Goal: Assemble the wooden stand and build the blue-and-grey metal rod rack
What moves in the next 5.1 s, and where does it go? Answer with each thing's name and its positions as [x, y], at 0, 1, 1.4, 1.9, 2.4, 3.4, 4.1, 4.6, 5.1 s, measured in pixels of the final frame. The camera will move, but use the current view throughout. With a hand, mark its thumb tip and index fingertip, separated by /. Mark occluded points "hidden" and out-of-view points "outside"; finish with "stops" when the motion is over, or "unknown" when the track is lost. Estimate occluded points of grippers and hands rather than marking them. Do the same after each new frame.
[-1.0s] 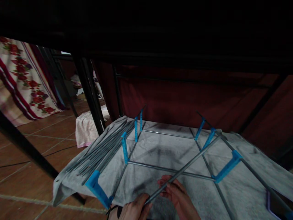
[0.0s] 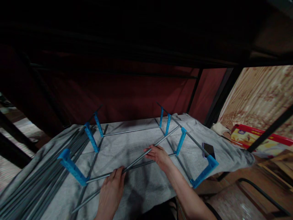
grey metal rod: [134, 163] [135, 154] [133, 153] [133, 153] [133, 152] [132, 155] [132, 185] [152, 183] [134, 138]
left hand: [121, 174]/[124, 169] [131, 159]/[139, 152] [139, 152]/[140, 148] [146, 153]/[152, 146] [153, 149]/[156, 146] [154, 142]/[154, 139] [143, 179]/[148, 173] [153, 187]/[158, 176] [146, 133]/[146, 127]
right hand: [150, 145]/[150, 148] [167, 138]/[168, 140] [175, 142]/[176, 141] [184, 138]/[184, 134] [184, 139]/[185, 136] [182, 148]/[186, 142] [171, 182]/[167, 179] [172, 185]/[167, 182] [169, 180]/[164, 179]

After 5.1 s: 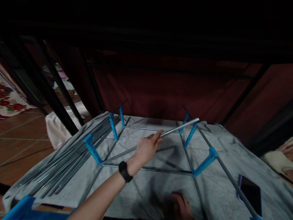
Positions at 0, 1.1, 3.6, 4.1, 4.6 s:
grey metal rod: [146, 142] [148, 110] [152, 112] [151, 112] [152, 114]
left hand: [161, 140]/[163, 133] [168, 113]/[170, 113] [143, 104]/[144, 100] [124, 104]/[124, 108] [125, 105]/[123, 109]
right hand: [177, 201]/[172, 197] [194, 104]/[193, 106] [172, 115]/[170, 110] [129, 111]/[127, 108] [129, 113]/[126, 112]

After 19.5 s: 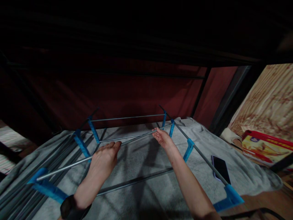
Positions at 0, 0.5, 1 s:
grey metal rod: [120, 145] [123, 133] [121, 129]
left hand: [116, 148]/[119, 147] [116, 137]/[124, 133] [124, 131]/[125, 129]

